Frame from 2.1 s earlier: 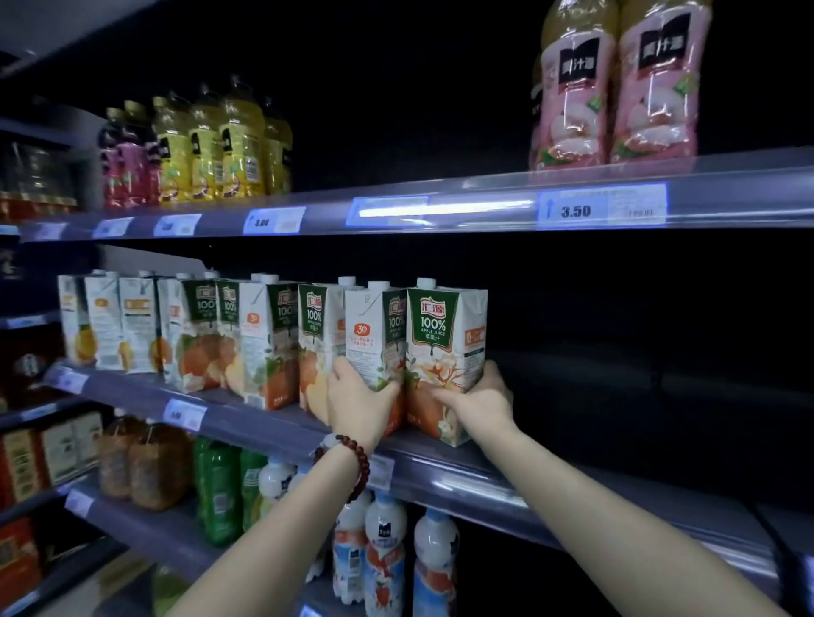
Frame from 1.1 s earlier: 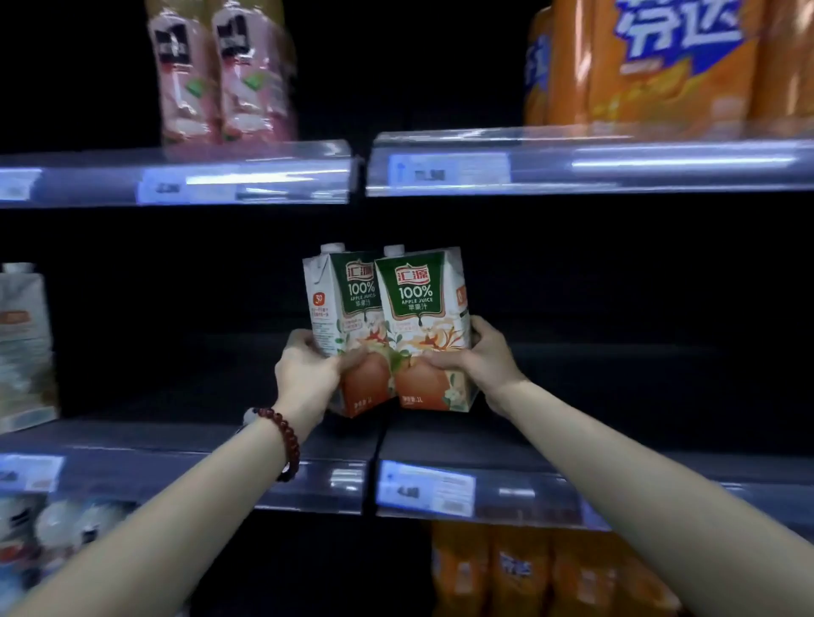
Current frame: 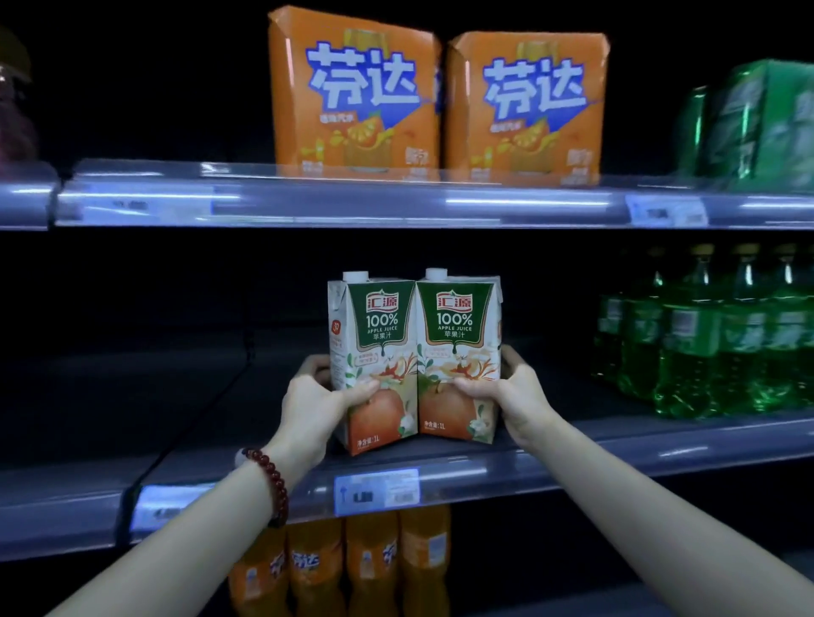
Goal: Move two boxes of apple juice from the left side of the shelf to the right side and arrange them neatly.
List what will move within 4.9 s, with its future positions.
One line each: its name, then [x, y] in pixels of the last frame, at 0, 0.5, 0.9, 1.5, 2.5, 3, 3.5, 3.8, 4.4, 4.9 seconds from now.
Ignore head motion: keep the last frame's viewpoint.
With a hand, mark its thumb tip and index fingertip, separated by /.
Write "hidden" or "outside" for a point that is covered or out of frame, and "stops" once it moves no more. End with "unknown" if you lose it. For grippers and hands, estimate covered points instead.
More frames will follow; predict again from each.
apple juice carton: [459, 357] [596, 347] [605, 350] [605, 354] [622, 353] stops
apple juice carton: [374, 364] [530, 355] [546, 359] [539, 358] [542, 349] stops
left hand: [378, 386]/[347, 364] [535, 380]/[501, 352] [552, 381]/[517, 356] [547, 381]/[516, 353] [250, 491]/[261, 479] outside outside outside outside outside
right hand: [451, 390]/[468, 353] [595, 376]/[601, 344] [605, 372]/[610, 344] [610, 378]/[602, 360] [349, 471]/[347, 470] outside outside outside outside outside

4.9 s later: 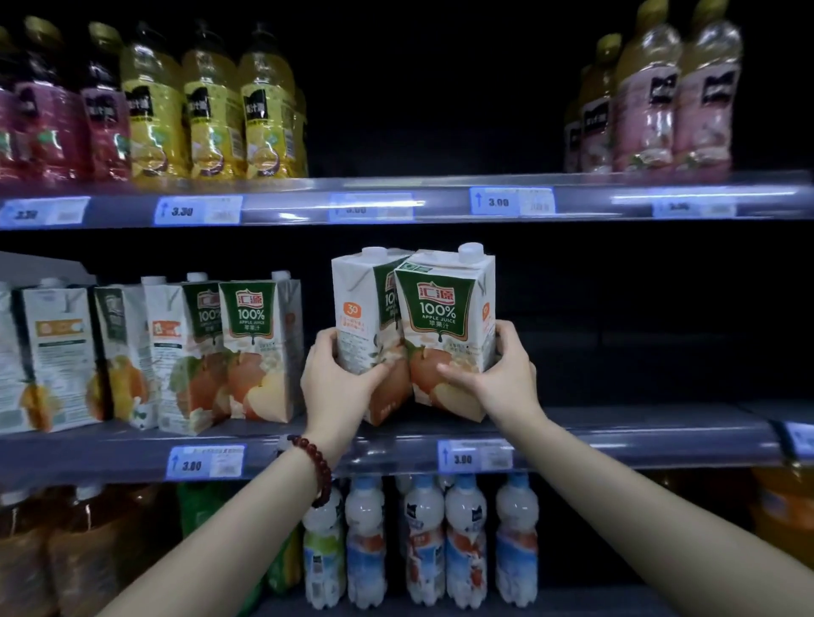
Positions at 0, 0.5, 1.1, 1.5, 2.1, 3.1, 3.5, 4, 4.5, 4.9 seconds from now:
apple juice carton: [448, 333] [605, 355] outside outside outside outside outside outside outside outside
apple juice carton: [371, 333] [505, 357] outside outside outside outside outside outside outside outside
left hand: [394, 360]/[354, 331] [516, 380]/[475, 346] outside/[775, 369] outside outside outside unknown
right hand: [436, 369]/[472, 330] [597, 393]/[625, 349] outside outside outside outside outside outside outside outside

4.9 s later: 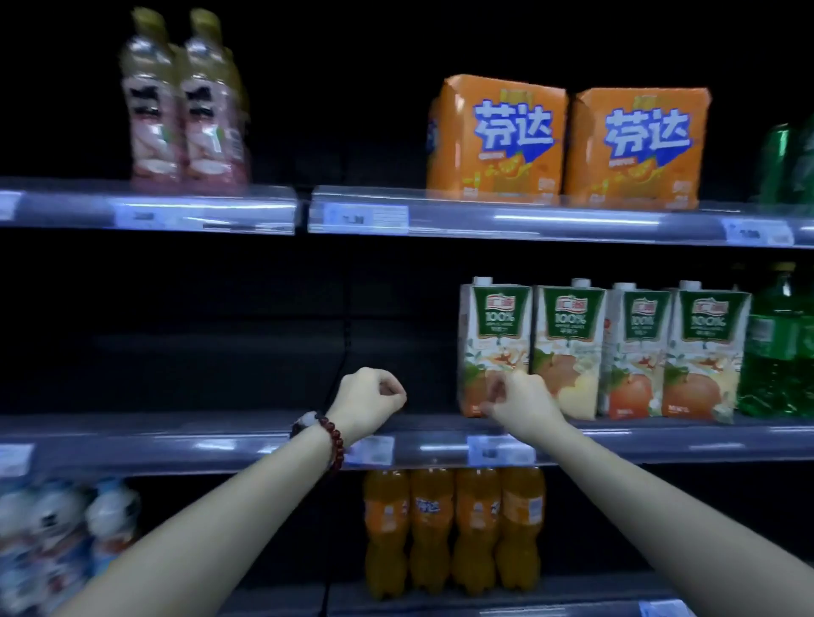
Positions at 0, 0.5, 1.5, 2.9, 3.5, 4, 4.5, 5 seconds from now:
apple juice carton: hidden outside outside outside outside [135, 426] [285, 370] [356, 342]
apple juice carton: hidden outside outside outside outside [66, 411] [209, 349] [285, 338]
left hand: [401, 395]/[407, 400] [64, 457]/[70, 462] outside outside outside [86, 437]/[99, 403] [226, 365]/[223, 347] [298, 353]/[289, 336]
right hand: [480, 404]/[488, 399] [191, 435]/[199, 437] outside outside outside/[13, 373] [139, 462]/[204, 405] [287, 395]/[327, 358] [359, 365]/[386, 332]

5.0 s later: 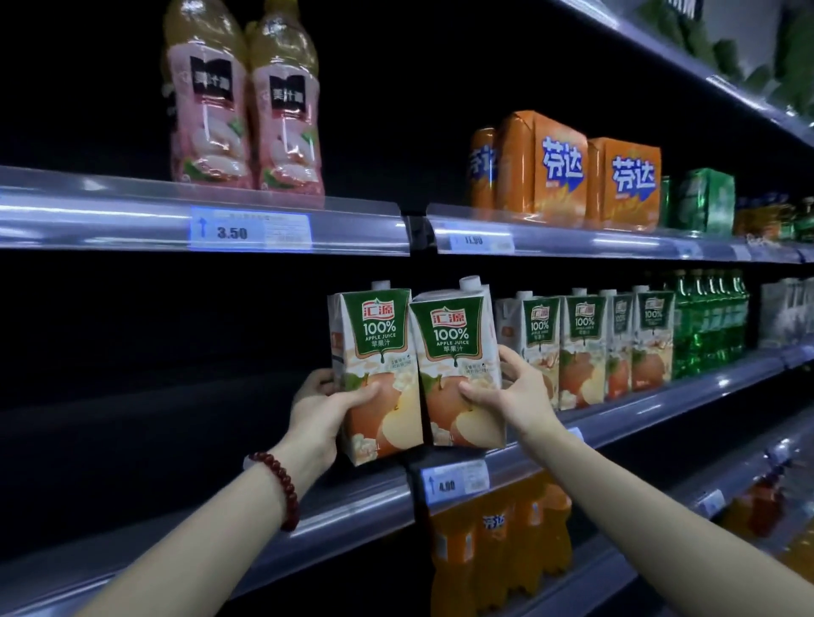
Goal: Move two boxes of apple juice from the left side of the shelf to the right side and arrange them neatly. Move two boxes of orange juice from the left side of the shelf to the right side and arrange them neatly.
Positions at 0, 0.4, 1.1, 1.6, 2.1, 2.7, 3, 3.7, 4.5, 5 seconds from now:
apple juice carton: [459, 366] [479, 364] [479, 365] [488, 364] stops
apple juice carton: [376, 374] [411, 372] [423, 373] stops
left hand: [380, 389]/[353, 372] [416, 388]/[390, 375] [430, 390]/[400, 371] [426, 390]/[393, 377] [331, 450]/[335, 444] unknown
right hand: [456, 389]/[471, 352] [481, 379]/[493, 349] [484, 376]/[498, 356] [504, 386]/[515, 377] [421, 437]/[432, 437] outside outside unknown

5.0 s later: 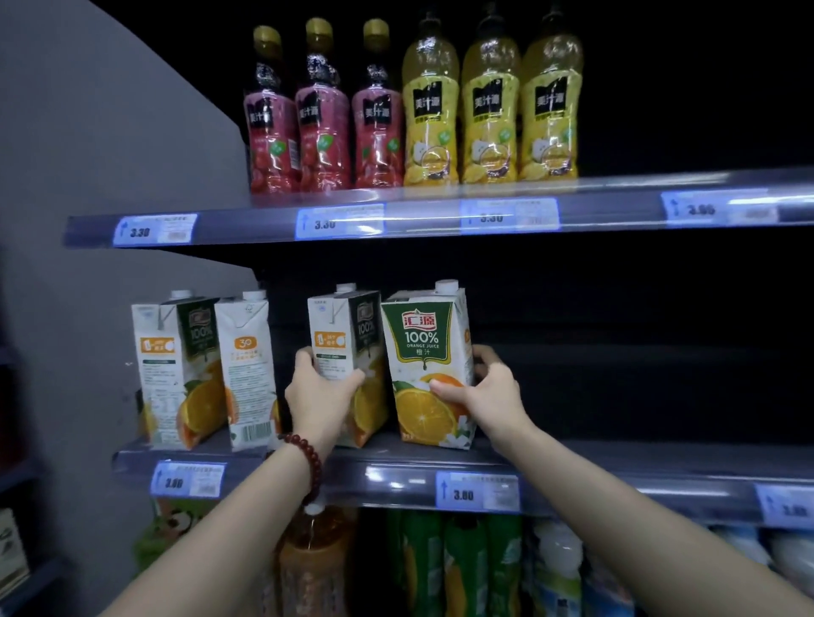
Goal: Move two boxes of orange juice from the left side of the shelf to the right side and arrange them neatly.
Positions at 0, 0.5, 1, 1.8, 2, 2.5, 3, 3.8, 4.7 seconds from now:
orange juice carton: [430, 368] [618, 353] outside outside outside outside outside outside outside
orange juice carton: [347, 364] [535, 355] [715, 365] outside outside outside outside outside outside
left hand: [363, 370]/[331, 352] [543, 366]/[501, 335] [718, 378]/[675, 347] outside/[801, 339] outside/[782, 343] outside/[771, 346] outside/[762, 345] outside/[811, 498] [194, 556]/[205, 553]
right hand: [427, 386]/[455, 355] [621, 377]/[634, 340] outside outside outside outside outside outside [287, 527]/[304, 515]

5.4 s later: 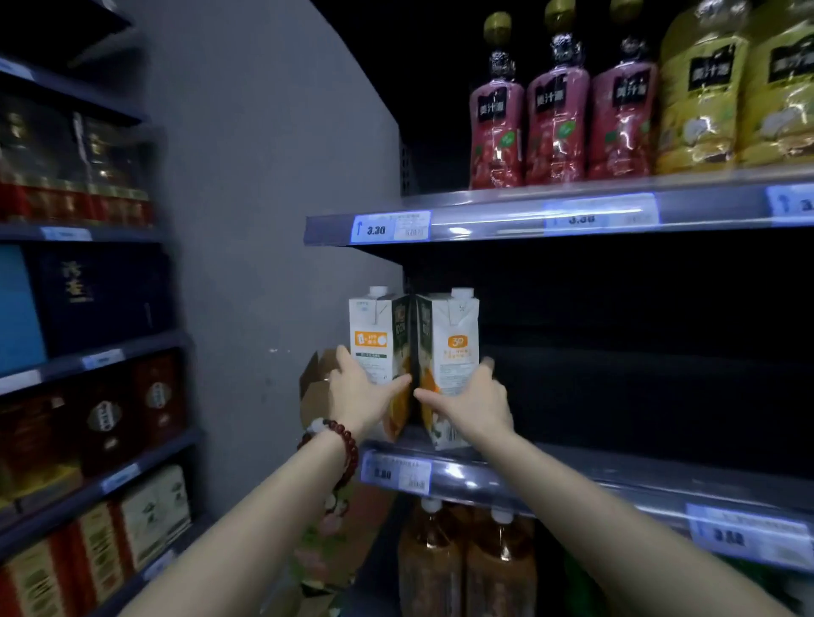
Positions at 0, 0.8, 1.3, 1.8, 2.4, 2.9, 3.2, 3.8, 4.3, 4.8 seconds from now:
orange juice carton: [449, 366] [552, 364] [800, 378] outside outside outside outside outside outside outside
orange juice carton: [380, 360] [474, 363] [676, 377] outside outside outside outside outside outside outside
left hand: [410, 374]/[352, 350] [494, 373]/[458, 341] [708, 385]/[647, 346] outside/[785, 351] outside outside outside outside outside outside
right hand: [416, 390]/[475, 364] [534, 385]/[571, 356] [777, 402]/outside outside outside outside outside outside outside outside

